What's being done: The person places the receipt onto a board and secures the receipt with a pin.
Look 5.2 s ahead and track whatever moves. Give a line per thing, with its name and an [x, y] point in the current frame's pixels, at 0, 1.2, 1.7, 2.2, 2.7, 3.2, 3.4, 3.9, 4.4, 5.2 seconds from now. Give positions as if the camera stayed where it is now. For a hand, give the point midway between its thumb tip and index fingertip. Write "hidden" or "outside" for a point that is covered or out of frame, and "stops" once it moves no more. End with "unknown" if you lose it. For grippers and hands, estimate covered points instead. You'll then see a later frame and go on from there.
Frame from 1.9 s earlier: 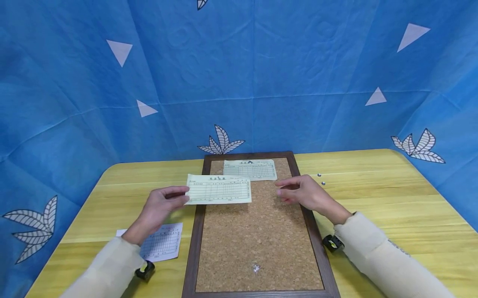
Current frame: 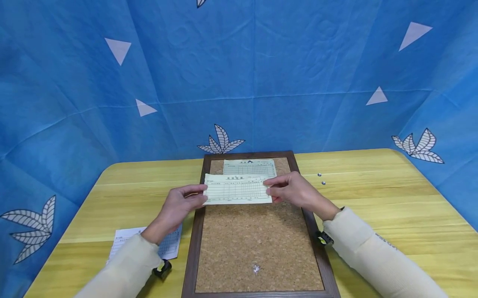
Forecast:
pale green paper receipt: [238, 190] [249, 192] [251, 195] stops
left hand: [208, 191] [221, 193] [224, 195] [226, 197] stops
right hand: [267, 187] [277, 188] [278, 190] stops

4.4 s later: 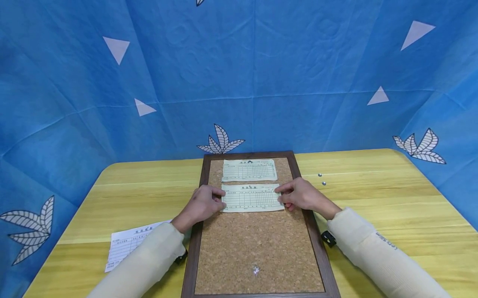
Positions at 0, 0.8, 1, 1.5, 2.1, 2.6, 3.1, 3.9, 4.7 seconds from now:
right hand: [278, 194] [278, 195] [278, 195] [278, 195] [278, 195] [279, 195] [280, 195] [283, 192] [290, 188]

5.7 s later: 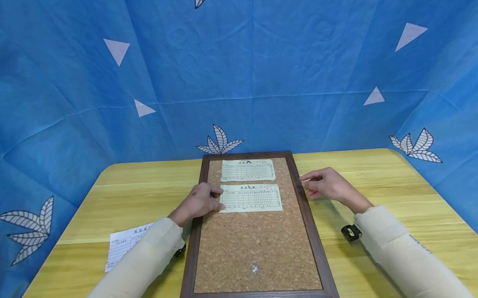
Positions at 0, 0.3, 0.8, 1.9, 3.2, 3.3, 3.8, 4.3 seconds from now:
right hand: [302, 182] [305, 179] [309, 178] [319, 175] [322, 180] stops

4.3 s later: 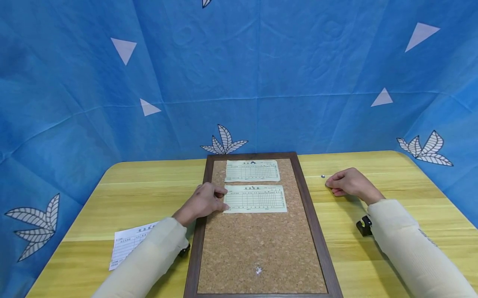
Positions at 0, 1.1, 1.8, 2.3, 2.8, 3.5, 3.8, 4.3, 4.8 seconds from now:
silver thumbtack: [326, 185] [321, 182] [314, 179] [309, 179] [305, 178] [300, 176] [297, 175] [293, 174] [289, 176]
right hand: [326, 185] [320, 181] [314, 177] [310, 178] [305, 177] [299, 176] [296, 175] [293, 175] [289, 178]

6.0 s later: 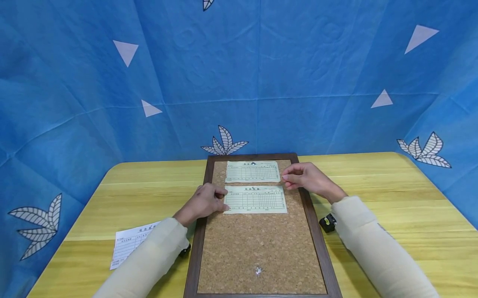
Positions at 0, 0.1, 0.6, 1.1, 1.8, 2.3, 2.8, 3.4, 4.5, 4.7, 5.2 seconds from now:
silver thumbtack: [283, 176] [282, 176] [282, 175] [276, 174] [268, 174] [263, 175] [258, 176] [251, 179] [251, 184] stops
right hand: [284, 177] [284, 176] [283, 175] [277, 174] [269, 174] [264, 174] [259, 176] [252, 180] [252, 183] stops

